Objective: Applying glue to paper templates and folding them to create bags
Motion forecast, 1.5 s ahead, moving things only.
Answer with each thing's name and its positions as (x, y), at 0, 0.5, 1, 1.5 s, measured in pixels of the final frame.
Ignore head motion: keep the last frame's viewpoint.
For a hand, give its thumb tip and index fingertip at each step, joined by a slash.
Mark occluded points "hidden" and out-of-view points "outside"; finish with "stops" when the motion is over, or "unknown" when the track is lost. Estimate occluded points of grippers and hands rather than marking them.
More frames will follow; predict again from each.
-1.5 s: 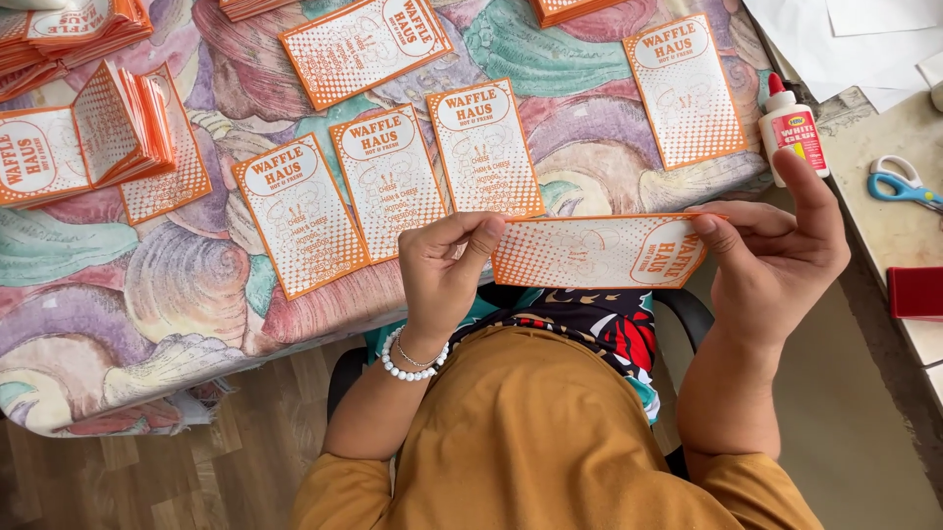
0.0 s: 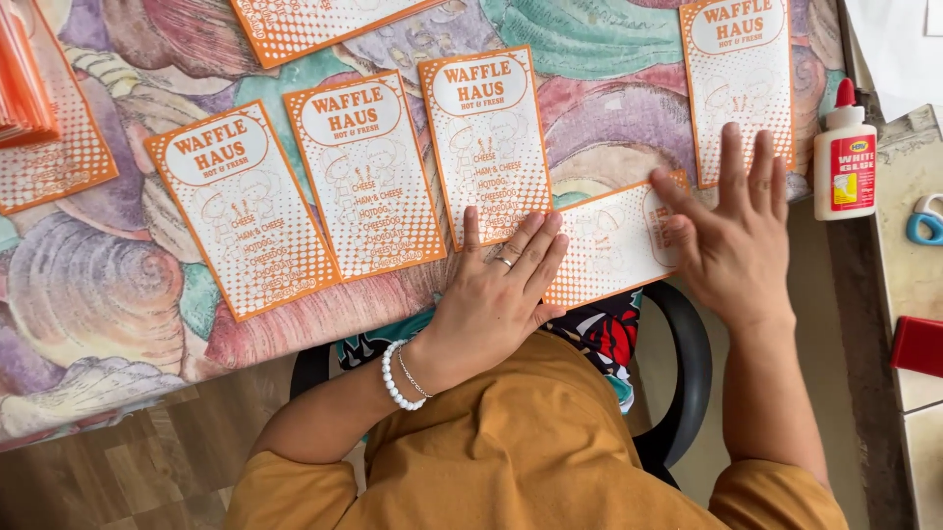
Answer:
orange and white Waffle Haus paper bag: (609, 244) (607, 243) (614, 257) (785, 112)
left hand: (570, 312)/(566, 235) (566, 316)/(565, 237) (581, 335)/(575, 257) (526, 249)/(527, 211)
right hand: (669, 221)/(655, 170) (668, 221)/(646, 179) (657, 301)/(721, 260) (840, 111)/(901, 25)

